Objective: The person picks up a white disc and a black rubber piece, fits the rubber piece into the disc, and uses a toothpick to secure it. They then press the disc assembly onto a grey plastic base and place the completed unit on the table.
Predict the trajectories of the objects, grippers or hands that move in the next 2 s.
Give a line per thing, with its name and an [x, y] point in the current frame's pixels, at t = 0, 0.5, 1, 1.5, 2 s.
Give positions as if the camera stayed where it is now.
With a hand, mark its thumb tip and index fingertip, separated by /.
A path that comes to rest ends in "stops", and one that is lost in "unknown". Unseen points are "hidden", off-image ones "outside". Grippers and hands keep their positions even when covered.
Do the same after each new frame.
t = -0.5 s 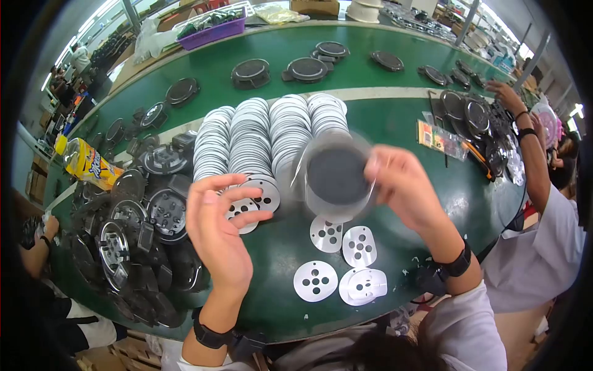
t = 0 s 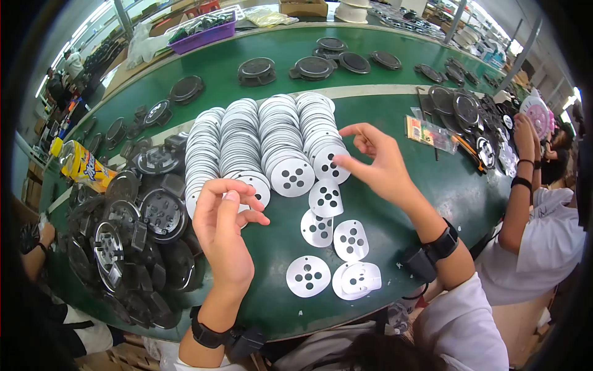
white perforated disc: [331, 164] [331, 164] [332, 167] [337, 167] [333, 192]
left hand: [231, 192]/[245, 191] [247, 195]/[260, 197] [282, 205]/[278, 205] [280, 205]/[279, 209] [301, 208]/[296, 183]
right hand: [344, 153]/[346, 138] [342, 167]/[353, 148] [340, 171]/[352, 154] [349, 163]/[365, 159] [352, 165]/[356, 168]

